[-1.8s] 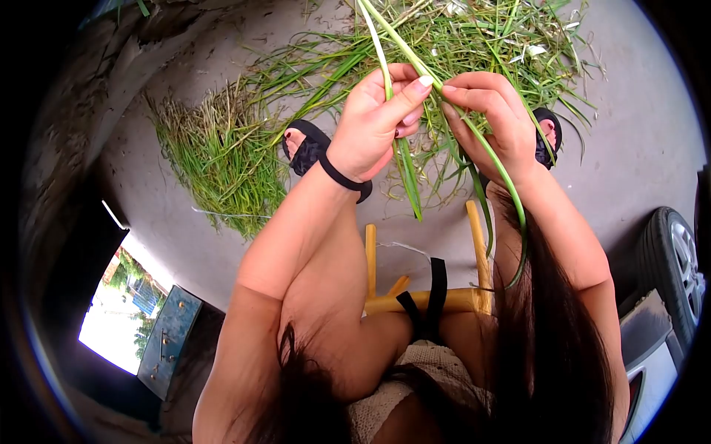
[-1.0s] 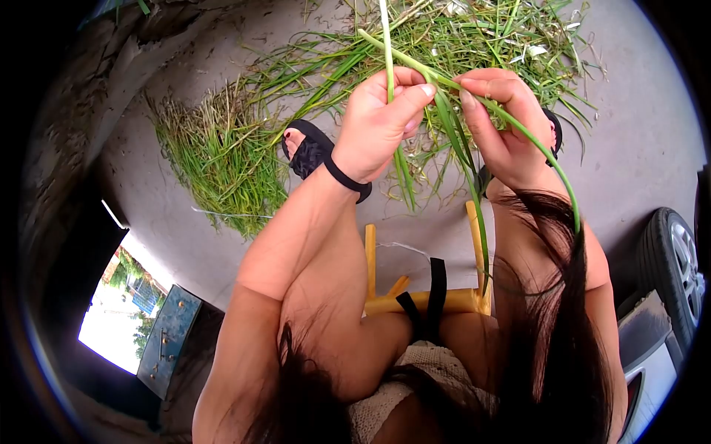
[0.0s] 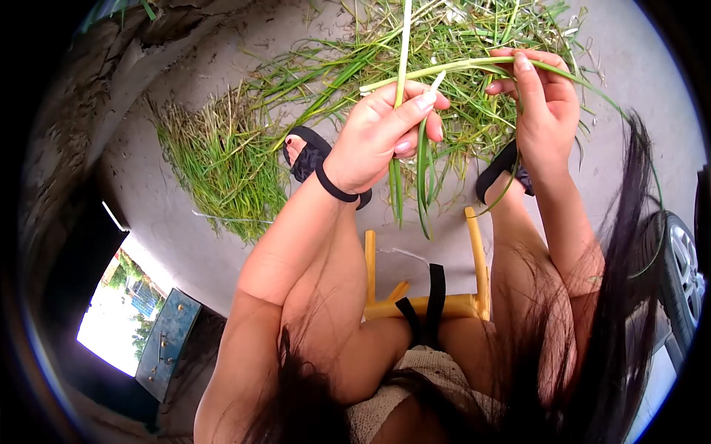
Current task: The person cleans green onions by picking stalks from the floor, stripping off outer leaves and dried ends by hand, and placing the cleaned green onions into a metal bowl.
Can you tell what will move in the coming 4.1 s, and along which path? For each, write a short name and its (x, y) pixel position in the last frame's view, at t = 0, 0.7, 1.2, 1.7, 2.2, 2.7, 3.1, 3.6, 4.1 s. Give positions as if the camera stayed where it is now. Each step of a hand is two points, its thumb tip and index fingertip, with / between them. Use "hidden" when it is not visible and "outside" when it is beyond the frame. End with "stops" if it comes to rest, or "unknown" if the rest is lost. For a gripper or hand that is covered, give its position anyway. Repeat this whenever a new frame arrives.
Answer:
bunch of trimmed green onions: (399, 105) (399, 101) (379, 111) (402, 111) (439, 111) (419, 120) (406, 119) (391, 114) (375, 104)
left hand: (428, 96)/(445, 105) (429, 85)/(435, 90) (395, 75)/(415, 77) (423, 85)/(442, 91) (434, 101)/(453, 97) (417, 98)/(431, 94) (391, 84)/(403, 79) (374, 80)/(388, 76) (349, 72)/(362, 69)
right hand: (524, 60)/(514, 52) (445, 118)/(444, 85) (463, 92)/(453, 91) (436, 106)/(430, 111) (453, 76)/(449, 59) (468, 72)/(451, 63) (438, 147)/(421, 128) (447, 137)/(433, 138) (452, 132)/(435, 127)

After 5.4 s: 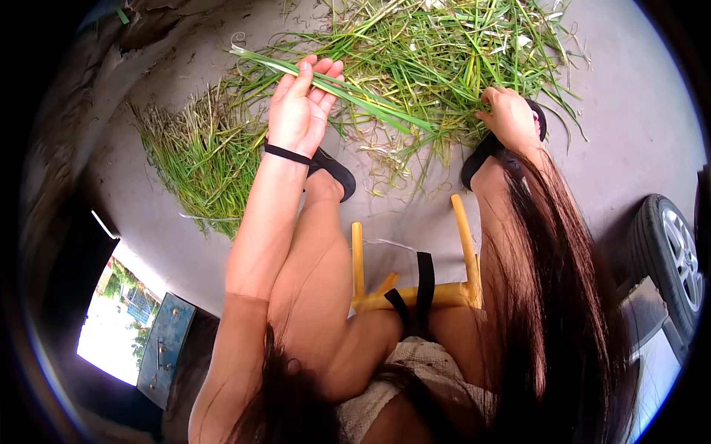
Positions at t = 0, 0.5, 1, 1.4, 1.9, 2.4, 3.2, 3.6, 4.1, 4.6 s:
bunch of trimmed green onions: (333, 89) (358, 84) (399, 99) (393, 107) stops
thin green onion: hidden (444, 113) (448, 115) (438, 95) (433, 103) (433, 101) (432, 97) (431, 102) (432, 109) (433, 109)
left hand: (303, 63)/(316, 60) (385, 73)/(392, 77) (425, 123)/(421, 116) (427, 106)/(430, 100) (421, 109)/(426, 103) (423, 103)/(430, 107) (426, 97)/(433, 105) (423, 107)/(428, 101) (424, 113)/(424, 111) (426, 115)/(428, 108)
right hand: (486, 113)/(489, 102) (472, 116)/(458, 108) (478, 101)/(462, 81) (451, 98)/(438, 97) (562, 46)/(549, 41) (437, 112)/(428, 94) (487, 63)/(488, 42) (456, 102)/(450, 92) (452, 117)/(447, 106) (461, 104)/(456, 95)

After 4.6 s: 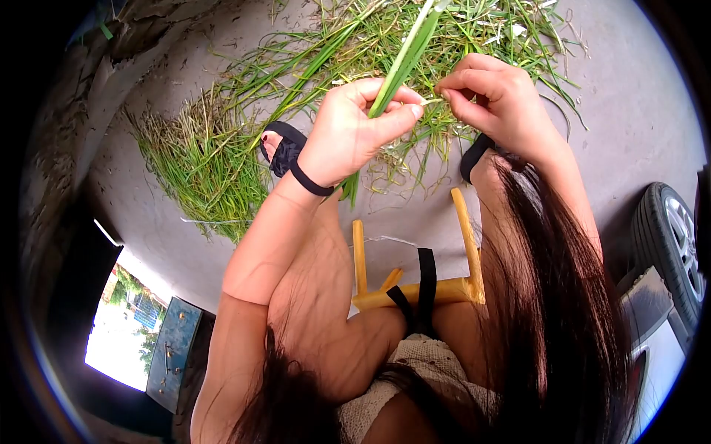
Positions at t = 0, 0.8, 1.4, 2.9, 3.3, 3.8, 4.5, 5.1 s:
bunch of trimmed green onions: (383, 100) (379, 95) (370, 93) (390, 99) (383, 99) stops
thin green onion: (424, 103) (419, 95) (406, 80) (426, 101) (425, 104) (422, 105) stops
left hand: (417, 110)/(419, 102) (414, 101)/(414, 101) (400, 86)/(410, 86) (416, 103)/(425, 117) (415, 107)/(424, 104) (415, 109)/(420, 108) stops
right hand: (453, 97)/(447, 88) (444, 96)/(441, 84) (501, 45)/(500, 38) (450, 77)/(449, 62) (442, 99)/(442, 88) (440, 105)/(438, 95) (464, 84)/(466, 74) (446, 110)/(437, 98)

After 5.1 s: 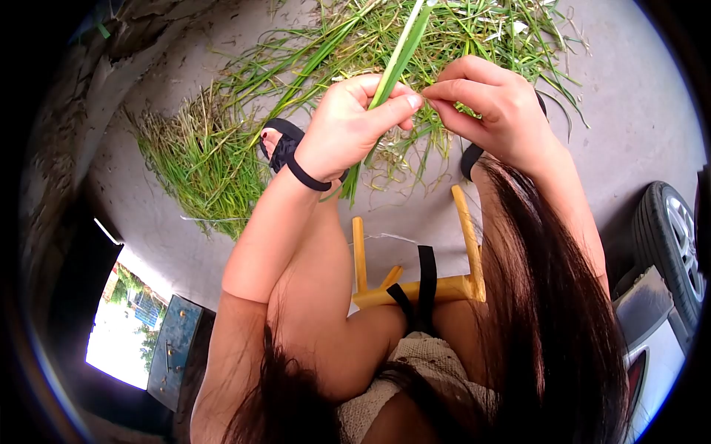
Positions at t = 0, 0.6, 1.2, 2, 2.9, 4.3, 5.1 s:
bunch of trimmed green onions: (381, 95) (378, 95) (385, 97) (397, 92) (395, 86) (394, 104) (394, 98)
left hand: (416, 101)/(418, 108) (410, 94)/(418, 103) (420, 99)/(427, 107) (424, 97)/(427, 112) (412, 87)/(423, 111) (421, 95)/(429, 119) (416, 89)/(426, 116)
right hand: (446, 106)/(437, 95) (482, 70)/(483, 63) (452, 97)/(451, 85) (426, 92)/(425, 93) (418, 85)/(416, 91) (448, 92)/(440, 78) (477, 79)/(470, 51)

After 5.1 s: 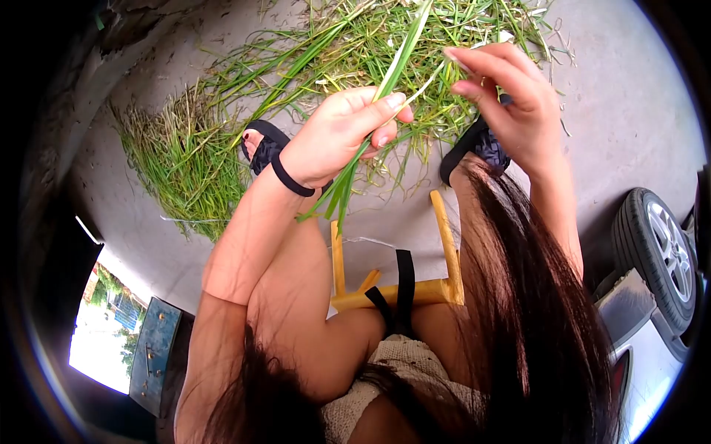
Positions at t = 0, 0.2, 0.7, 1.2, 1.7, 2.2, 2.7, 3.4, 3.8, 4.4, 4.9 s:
bunch of trimmed green onions: (378, 102) (378, 103) (377, 102) (381, 100) (374, 96) (334, 97) (297, 96) (282, 91) (382, 70) (300, 79) (241, 105)
thin green onion: (407, 101) (407, 102) (404, 103) (406, 104) (397, 97) (354, 79) (323, 70) (334, 112) (418, 74) (380, 90) (236, 86)
left hand: (400, 94)/(408, 121) (399, 98)/(408, 125) (398, 96)/(404, 123) (398, 96)/(404, 124) (388, 91)/(398, 115) (349, 61)/(366, 69) (303, 56)/(322, 64) (350, 107)/(334, 123) (425, 69)/(420, 86) (283, 20)/(305, 36) (205, 60)/(225, 62)
right hand: (460, 86)/(455, 58) (435, 103)/(429, 90) (491, 59)/(489, 47) (457, 75)/(456, 64) (491, 43)/(495, 45) (406, 120)/(397, 116) (485, 72)/(481, 49) (385, 157)/(390, 139) (478, 92)/(472, 100) (451, 132)/(421, 137) (430, 92)/(429, 78)

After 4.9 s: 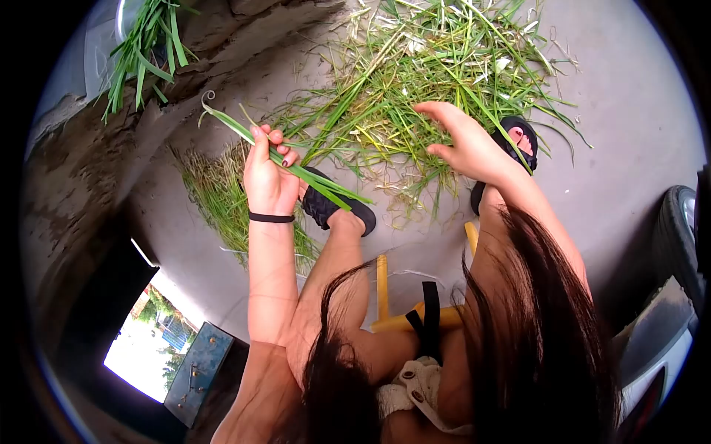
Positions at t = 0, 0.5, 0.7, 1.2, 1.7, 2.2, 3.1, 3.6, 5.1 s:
bunch of trimmed green onions: (283, 161) (288, 178) (283, 186) (187, 249) hidden hidden hidden hidden hidden
thin green onion: (278, 147) (278, 162) (272, 167) (175, 230) hidden hidden hidden hidden hidden
bunch of green onions with dry ends: (339, 111) (338, 105) (334, 108) (269, 177) (302, 380) (328, 425) (288, 415) outside outside
left hand: (252, 128)/(267, 129) (260, 141)/(278, 145) (263, 155)/(278, 149) (159, 230)/(166, 195) unknown
right hand: (432, 134)/(427, 123) (385, 58)/(382, 55) (376, 58)/(372, 53) (373, 127)/(362, 117) (418, 372)/(398, 354) outside outside outside unknown

